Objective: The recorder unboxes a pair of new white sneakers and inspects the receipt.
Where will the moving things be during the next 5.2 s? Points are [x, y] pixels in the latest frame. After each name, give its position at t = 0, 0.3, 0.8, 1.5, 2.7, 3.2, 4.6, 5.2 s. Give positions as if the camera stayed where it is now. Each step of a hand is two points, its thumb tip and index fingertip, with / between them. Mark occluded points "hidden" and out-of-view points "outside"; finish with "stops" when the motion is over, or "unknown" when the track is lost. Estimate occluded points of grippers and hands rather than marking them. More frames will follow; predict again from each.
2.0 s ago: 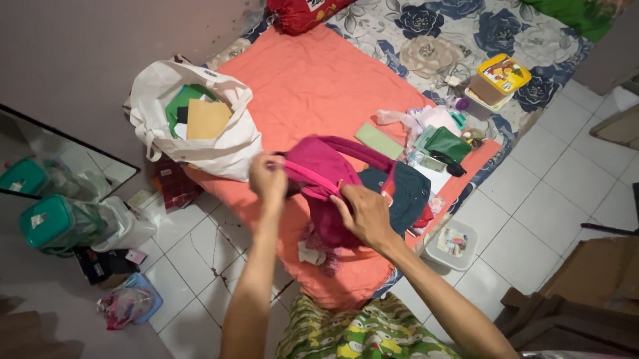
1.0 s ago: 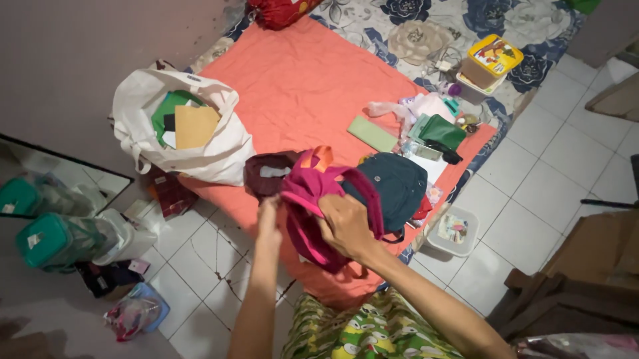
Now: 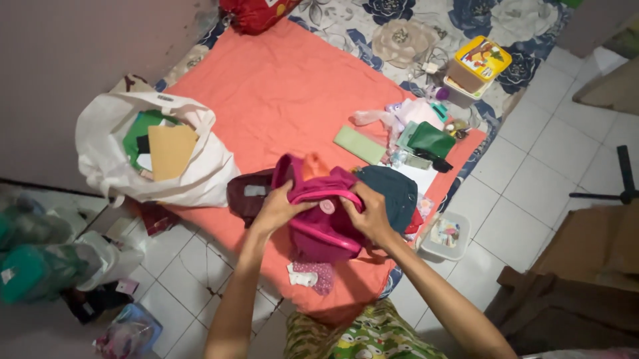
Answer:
pink backpack: [326, 214] [292, 218] [249, 230] [238, 204] outside outside outside outside
teal backpack: [391, 194] [369, 208] [354, 214] [379, 258] [617, 300] outside outside outside
left hand: [312, 204]/[305, 183] [294, 222]/[290, 220] [232, 259]/[224, 250] [211, 207]/[210, 198] [601, 250]/[611, 239] outside outside outside
right hand: [343, 199]/[349, 196] [385, 185]/[405, 185] [374, 191]/[378, 192] [414, 241]/[406, 235] outside outside outside outside

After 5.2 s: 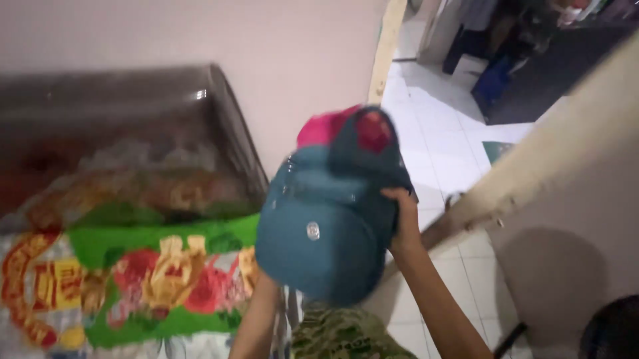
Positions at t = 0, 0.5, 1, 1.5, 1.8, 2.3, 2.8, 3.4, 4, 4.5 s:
pink backpack: [334, 130] [297, 133] [340, 113] [429, 117] [488, 110] [519, 88] [544, 28] outside outside outside
teal backpack: [327, 219] [311, 205] [341, 187] [419, 191] [467, 177] [535, 137] [554, 55] outside outside outside
cream wooden room door: [529, 175] [526, 231] [575, 240] [628, 274] outside outside outside hidden hidden hidden
left hand: [291, 221]/[306, 224] [260, 184]/[272, 181] [298, 172]/[314, 167] [371, 143]/[389, 153] [425, 121]/[442, 140] [493, 89]/[494, 95] [586, 5]/[592, 11] outside outside outside
right hand: [392, 191]/[386, 181] [347, 157]/[352, 128] [387, 149]/[398, 133] [492, 175]/[494, 178] [541, 163]/[546, 162] [609, 104]/[615, 98] [601, 34]/[595, 35] outside outside outside

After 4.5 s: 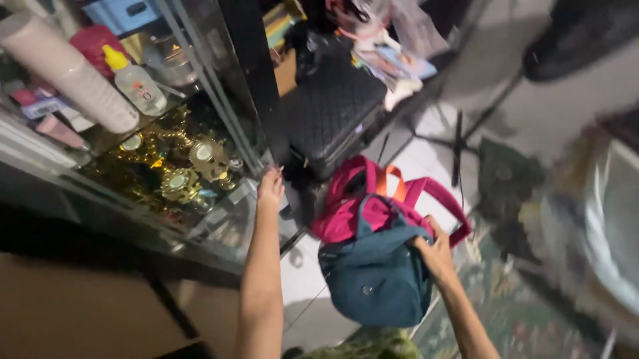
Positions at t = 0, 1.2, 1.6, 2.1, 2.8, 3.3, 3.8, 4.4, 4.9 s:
pink backpack: [359, 204] [303, 218] [282, 241] [264, 254] [222, 212] [234, 203] [246, 195] [254, 208] [254, 208]
teal backpack: [375, 274] [344, 259] [327, 276] [304, 272] [249, 235] [232, 220] [237, 227] [245, 238] [245, 238]
glass cabinet door: [160, 130] outside outside [143, 344] stops
left hand: [272, 168]/[274, 165] [261, 339]/[267, 327] [260, 358]/outside [320, 282]/[278, 296] [275, 252]/[263, 237] [231, 223]/[224, 209] [218, 223]/[209, 214] [253, 258]/[250, 258] [247, 342]/outside
right hand: [411, 235]/[418, 223] [335, 221]/[339, 213] [319, 239]/[317, 221] [296, 249]/[291, 233] [248, 195]/[245, 196] [209, 177]/[207, 170] [227, 218]/[228, 200] [247, 247]/[244, 240] [240, 278]/[242, 282]

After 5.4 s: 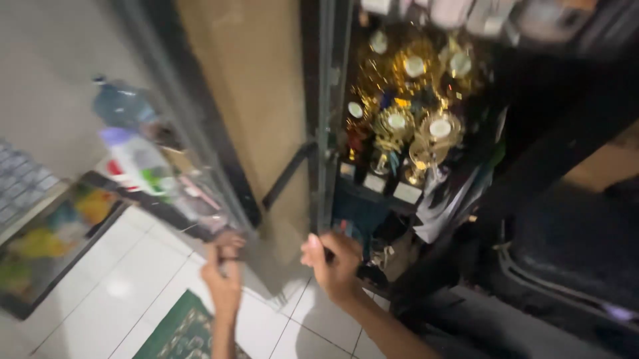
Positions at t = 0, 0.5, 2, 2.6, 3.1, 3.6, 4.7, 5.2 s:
glass cabinet door: [240, 150] [428, 83] hidden hidden hidden hidden hidden hidden
left hand: [229, 249]/[233, 242] [355, 313]/[346, 302] outside outside outside outside unknown
right hand: [312, 236]/[312, 249] [330, 354]/outside outside outside outside outside unknown

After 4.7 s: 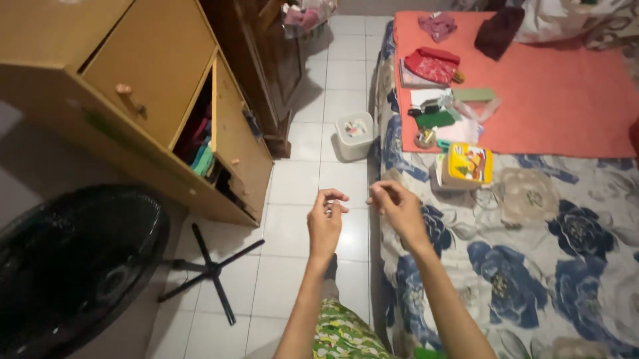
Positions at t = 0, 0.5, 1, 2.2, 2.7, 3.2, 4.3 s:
left hand: [338, 203]/[342, 197] [292, 67]/[296, 65] [337, 8]/[338, 6] outside outside outside outside
right hand: [379, 189]/[373, 189] [347, 71]/[342, 73] [362, 4]/[357, 7] outside outside outside outside

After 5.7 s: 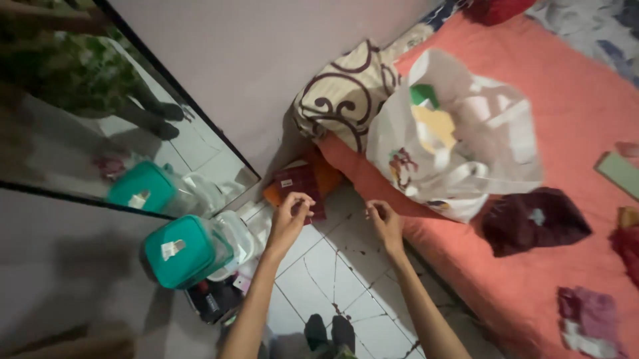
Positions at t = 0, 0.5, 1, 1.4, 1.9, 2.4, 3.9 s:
maroon plaid paper bag: [300, 189] [300, 189] [303, 193] [314, 232] [298, 241] [355, 296] [475, 117]
orange shoebox: [321, 176] [321, 176] [326, 174] [334, 205] [321, 200] [400, 265] [617, 269]
left hand: [308, 202]/[310, 202] [290, 190]/[290, 189] [276, 193]/[267, 187] [293, 214]/[282, 206] [281, 234]/[269, 224] [320, 291]/[318, 262] [462, 86]/[450, 65]
right hand: [370, 205]/[367, 204] [343, 201]/[343, 196] [331, 196]/[328, 194] [337, 223]/[337, 223] [324, 230]/[330, 225] [400, 314]/[407, 309] [527, 223]/[553, 221]

